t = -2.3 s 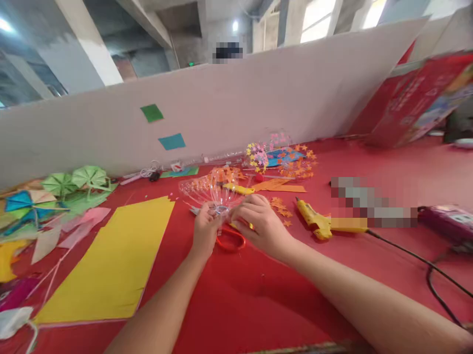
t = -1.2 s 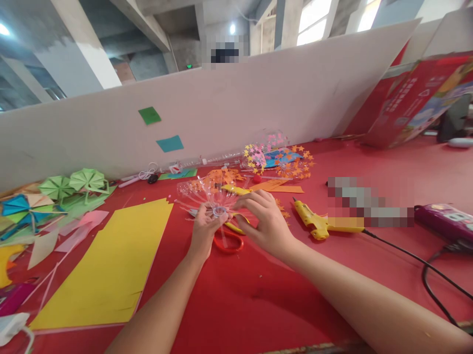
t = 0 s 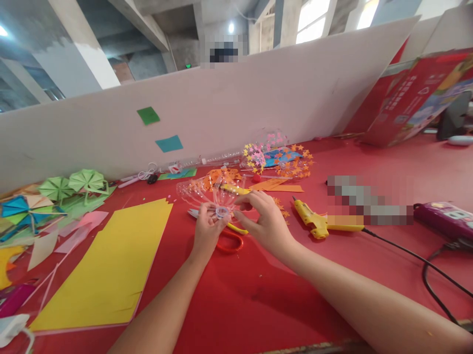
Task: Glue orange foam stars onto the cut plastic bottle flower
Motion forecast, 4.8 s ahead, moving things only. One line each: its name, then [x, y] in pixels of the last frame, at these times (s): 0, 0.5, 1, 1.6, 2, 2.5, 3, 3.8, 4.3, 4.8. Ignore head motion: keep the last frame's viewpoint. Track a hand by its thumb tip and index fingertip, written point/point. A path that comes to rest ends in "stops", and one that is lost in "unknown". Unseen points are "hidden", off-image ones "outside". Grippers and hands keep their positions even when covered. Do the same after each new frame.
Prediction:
left hand: [230, 214]/[217, 207] [225, 211]/[213, 207] [226, 211]/[214, 206] [224, 210]/[212, 206] [223, 211]/[211, 205] [223, 209]/[211, 206] [222, 209]/[209, 204] [217, 207]/[213, 204] [223, 210]/[215, 206] [228, 213]/[218, 206]
right hand: [238, 211]/[237, 210] [232, 220]/[229, 224] [230, 219]/[230, 226] [253, 208]/[246, 205] [236, 219]/[231, 216] [231, 221]/[224, 227] [230, 225]/[223, 227] [238, 220]/[232, 223] [251, 207]/[240, 212] [239, 210]/[235, 210]

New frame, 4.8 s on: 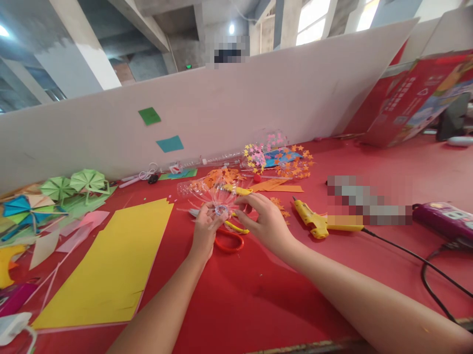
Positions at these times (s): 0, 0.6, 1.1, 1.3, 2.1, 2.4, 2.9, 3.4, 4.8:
left hand: [229, 213]/[218, 206] [229, 214]/[219, 206] [227, 211]/[219, 206] [227, 212]/[219, 206] [226, 210]/[218, 206] [231, 214]/[221, 207] [224, 210]/[212, 205] [223, 209]/[211, 205] [221, 208]/[213, 204]
right hand: [240, 210]/[236, 210] [241, 212]/[236, 204] [237, 215]/[236, 220] [236, 216]/[235, 220] [236, 216]/[234, 216] [244, 208]/[239, 209] [256, 203]/[250, 197] [233, 224]/[225, 223] [241, 216]/[236, 214]

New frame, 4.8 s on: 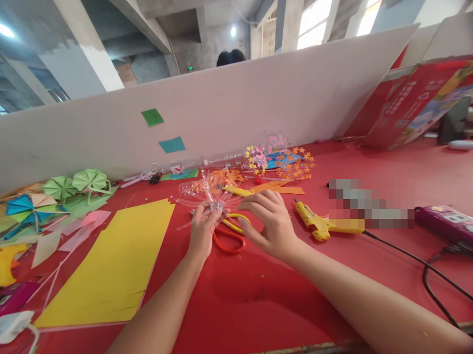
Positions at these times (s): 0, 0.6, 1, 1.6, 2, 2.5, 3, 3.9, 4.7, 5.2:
clear cut plastic bottle flower: [214, 200] [217, 203] [218, 204] [217, 201] [218, 200] [218, 203] [214, 202] [218, 206] stops
left hand: [222, 209]/[215, 205] [227, 211]/[218, 206] [229, 213]/[219, 206] [229, 212]/[220, 206] [229, 212]/[220, 205] [229, 212]/[218, 205] [224, 210]/[215, 204] [231, 216]/[221, 209] stops
right hand: [242, 217]/[237, 215] [240, 212]/[234, 214] [239, 212]/[235, 211] [234, 221]/[231, 227] [233, 219]/[230, 225] [239, 215]/[237, 216] [250, 209]/[246, 214] [237, 213]/[236, 213] [237, 214]/[238, 214] [239, 213]/[242, 219]

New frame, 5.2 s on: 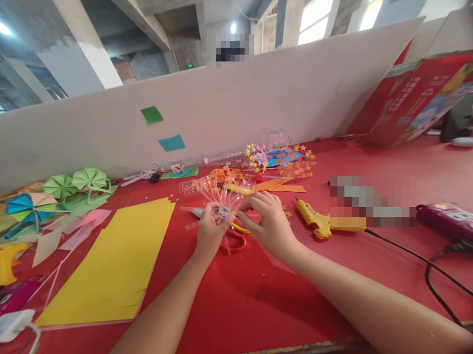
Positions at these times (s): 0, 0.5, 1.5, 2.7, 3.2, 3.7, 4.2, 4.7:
left hand: [235, 216]/[222, 208] [236, 215]/[222, 210] [237, 217]/[223, 211] [234, 214]/[221, 209] [232, 214]/[220, 209] [224, 208]/[212, 205] [224, 209]/[213, 205] [231, 213]/[219, 206]
right hand: [240, 211]/[243, 217] [239, 212]/[238, 210] [241, 211]/[241, 217] [239, 214]/[239, 219] [238, 216]/[236, 219] [248, 207]/[244, 203] [256, 205]/[248, 206] [242, 207]/[238, 206]

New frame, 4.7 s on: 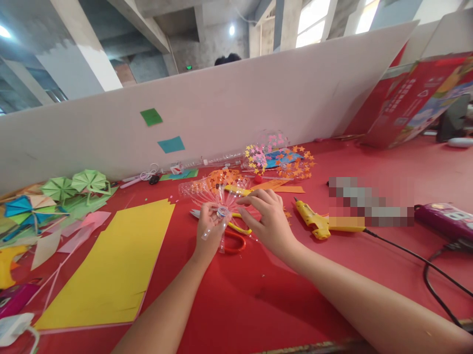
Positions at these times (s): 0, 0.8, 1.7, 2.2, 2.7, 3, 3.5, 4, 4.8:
left hand: [231, 214]/[218, 207] [232, 215]/[219, 208] [232, 215]/[219, 210] [233, 216]/[219, 208] [228, 212]/[215, 206] [226, 210]/[215, 204] [221, 208]/[217, 201] stops
right hand: [241, 208]/[237, 208] [240, 210]/[239, 208] [231, 221]/[230, 226] [237, 215]/[236, 215] [248, 208]/[241, 208] [256, 204]/[244, 203] [254, 204]/[248, 196] [252, 210]/[248, 199] [234, 187]/[234, 187]

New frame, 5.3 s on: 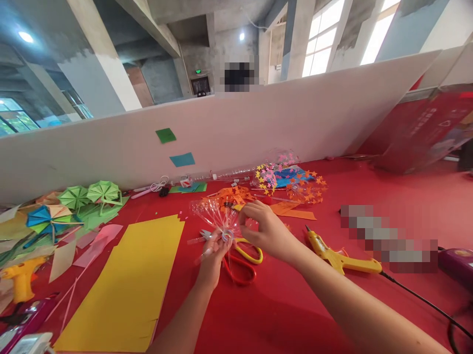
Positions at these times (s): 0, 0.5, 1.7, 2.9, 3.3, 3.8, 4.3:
clear cut plastic bottle flower: [222, 229] [224, 228] [229, 184] [252, 190] [247, 190] [240, 188] [238, 188]
left hand: [231, 238]/[225, 227] [228, 239]/[224, 232] [233, 197]/[230, 194] [257, 200]/[254, 196] [253, 198]/[249, 191] [249, 194]/[245, 188] [246, 192]/[242, 191]
right hand: [246, 226]/[244, 231] [240, 222]/[243, 226] [248, 214]/[247, 219] [278, 183]/[276, 188] [273, 189]/[273, 194] [257, 194]/[253, 199] [252, 199]/[248, 207]

